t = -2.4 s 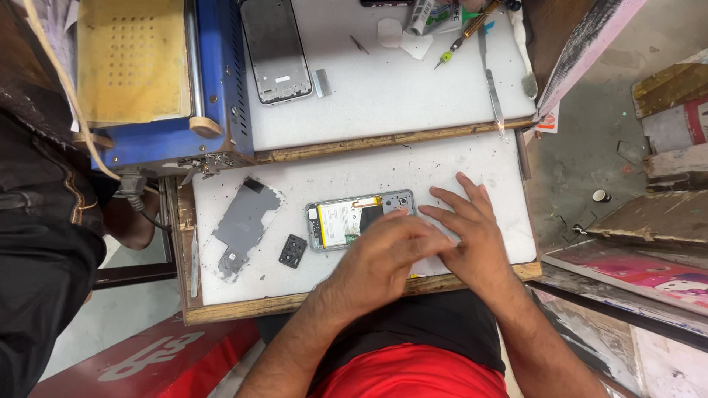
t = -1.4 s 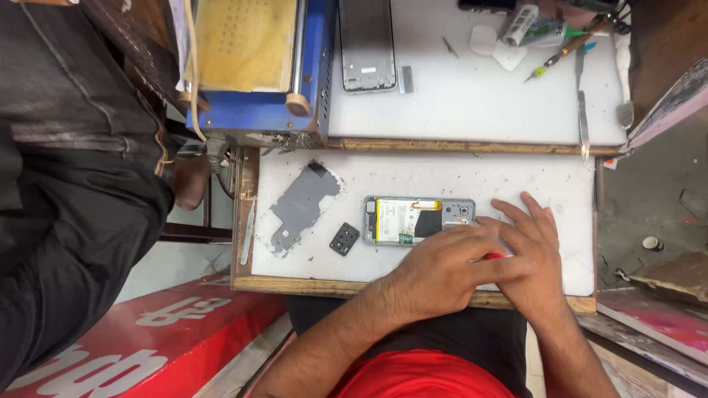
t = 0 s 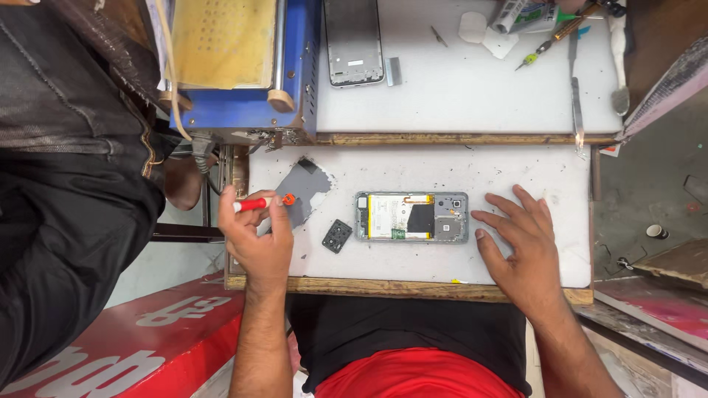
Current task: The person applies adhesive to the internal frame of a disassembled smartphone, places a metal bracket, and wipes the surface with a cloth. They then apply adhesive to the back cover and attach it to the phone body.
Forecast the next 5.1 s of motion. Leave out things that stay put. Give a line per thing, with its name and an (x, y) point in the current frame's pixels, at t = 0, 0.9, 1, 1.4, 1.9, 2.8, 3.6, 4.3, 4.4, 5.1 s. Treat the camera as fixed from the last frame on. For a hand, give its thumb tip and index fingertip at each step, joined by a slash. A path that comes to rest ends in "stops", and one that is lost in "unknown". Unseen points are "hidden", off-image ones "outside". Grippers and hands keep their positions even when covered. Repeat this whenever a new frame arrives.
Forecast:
red screwdriver with white cap: (261, 203) (431, 193) (432, 189) (422, 171) (421, 171) hidden hidden hidden hidden hidden
left hand: (277, 201)/(232, 186) (443, 203)/(415, 163) (444, 197)/(416, 157) (432, 176)/(403, 137) (432, 178)/(404, 141) (468, 198)/(512, 178) (476, 191)/(502, 161) (479, 190)/(509, 164) (473, 193)/(508, 169) (482, 198)/(516, 174)

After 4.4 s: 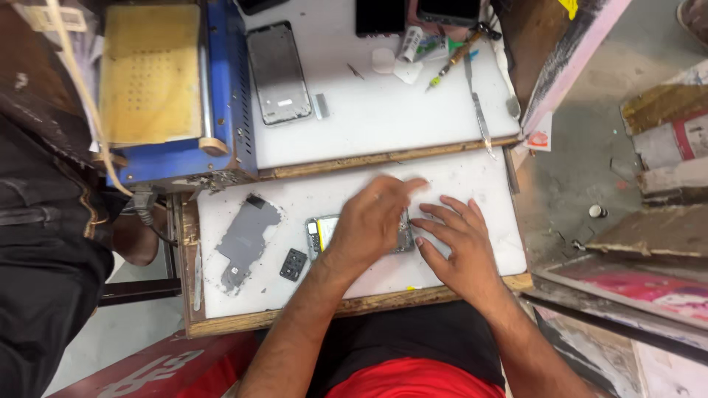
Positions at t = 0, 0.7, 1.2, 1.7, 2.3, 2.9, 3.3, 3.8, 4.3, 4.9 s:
red screwdriver with white cap: hidden hidden hidden (207, 273) (170, 287) (365, 239) (380, 239) (388, 246) (402, 250) (389, 207)
left hand: (401, 205)/(424, 179) (409, 208)/(430, 183) (412, 215)/(424, 183) (224, 264)/(201, 260) (191, 279)/(125, 286) (377, 246)/(349, 218) (392, 249)/(366, 220) (398, 253)/(376, 230) (413, 255)/(400, 232) (404, 211)/(388, 187)
right hand: (420, 242)/(415, 223) (421, 243)/(415, 223) (420, 243)/(415, 224) (422, 245)/(414, 226) (420, 245)/(414, 225) (421, 261)/(420, 241) (421, 257)/(426, 252) (419, 257)/(423, 251) (418, 256)/(424, 250) (416, 255)/(423, 211)

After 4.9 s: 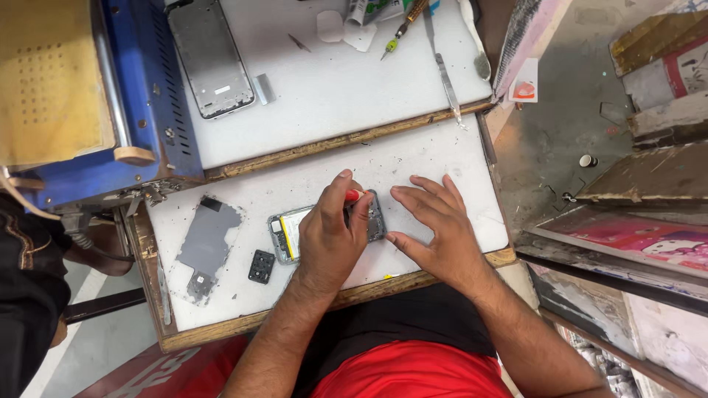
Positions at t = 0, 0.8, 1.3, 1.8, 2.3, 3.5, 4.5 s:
left hand: (371, 197)/(346, 175) (368, 196)/(342, 179) (367, 196)/(340, 173) (370, 193)/(341, 173) (369, 195)/(342, 175) (372, 204)/(388, 178) (385, 201)/(398, 173)
right hand: (390, 241)/(394, 193) (392, 238)/(392, 197) (391, 236)/(391, 197) (380, 239)/(381, 196) (379, 238)/(387, 188) (389, 232)/(396, 186) (387, 240)/(390, 207)

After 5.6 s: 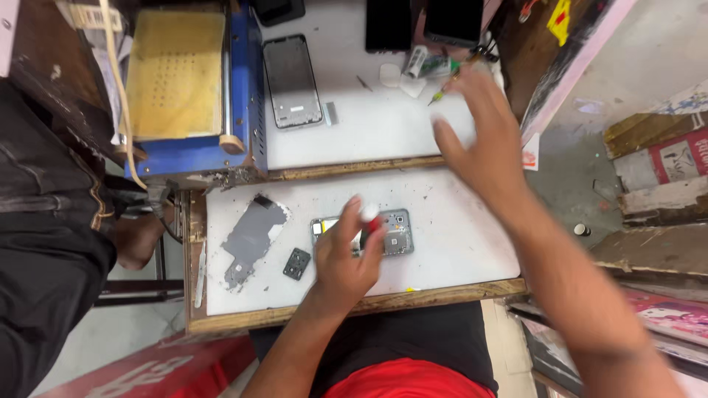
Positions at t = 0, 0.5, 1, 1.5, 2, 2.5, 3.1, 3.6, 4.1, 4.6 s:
red screwdriver with white cap: (373, 222) (177, 274) (205, 213) (196, 211) (199, 217) (194, 221) (348, 242) (361, 257) (378, 263) (369, 235)
left hand: (383, 230)/(364, 205) (185, 267)/(158, 272) (219, 210)/(190, 206) (210, 208)/(182, 208) (212, 212)/(184, 215) (208, 217)/(162, 206) (355, 249)/(330, 218) (372, 263)/(347, 240) (387, 266)/(375, 248) (378, 238)/(361, 218)
right hand: (443, 125)/(457, 88) (433, 17)/(452, 21) (427, 9)/outside (423, 212)/(420, 203) (422, 271)/(421, 263) (436, 244)/(431, 238) (396, 263)/(396, 243) (398, 263)/(401, 254) (398, 266)/(403, 239) (436, 233)/(426, 220)

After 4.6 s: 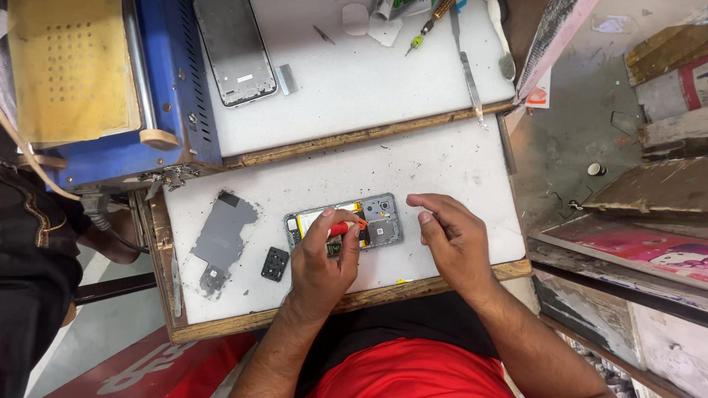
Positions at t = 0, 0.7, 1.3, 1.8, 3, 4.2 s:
red screwdriver with white cap: (343, 228) hidden hidden hidden hidden (182, 303)
thin grey shielding sheet: (222, 237) (222, 237) (222, 237) (222, 237) (222, 237) (208, 250)
left hand: (356, 227)/(330, 212) (364, 224)/(381, 203) (367, 237)/(386, 208) (376, 233)/(383, 208) (380, 239)/(400, 226) (192, 301)/(177, 283)
right hand: (423, 214)/(412, 200) (418, 218)/(406, 203) (414, 220)/(404, 210) (413, 220)/(404, 209) (392, 258)/(393, 209) (392, 255)/(394, 209)

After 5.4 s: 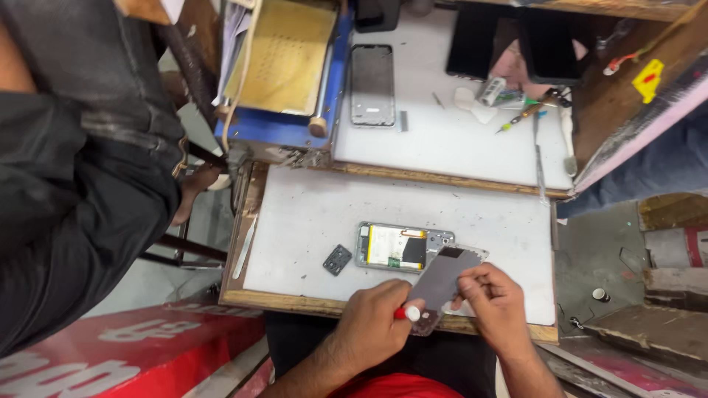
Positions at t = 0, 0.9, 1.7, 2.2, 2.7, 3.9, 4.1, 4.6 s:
red screwdriver with white cap: (404, 313) (308, 318) (267, 250) (331, 277) (359, 311) (420, 267) (441, 262) (430, 258)
thin grey shielding sheet: (440, 284) (364, 283) (297, 222) (287, 231) stops
small black camera bracket: (336, 260) (336, 260) (336, 260) (339, 264) (393, 304) (438, 251) (449, 247) (444, 244)
left hand: (417, 306)/(399, 308) (334, 299)/(328, 292) (286, 247)/(273, 226) (339, 282)/(325, 259) (394, 318)/(392, 283) (437, 270)/(440, 241) (435, 257)/(450, 233) (431, 257)/(434, 236)
right hand: (462, 283)/(459, 281) (408, 280)/(402, 282) (473, 274)/(467, 265) (488, 266)/(483, 257) (414, 313)/(407, 278) (485, 281)/(473, 292) (502, 263)/(495, 268) (463, 267)/(461, 246)

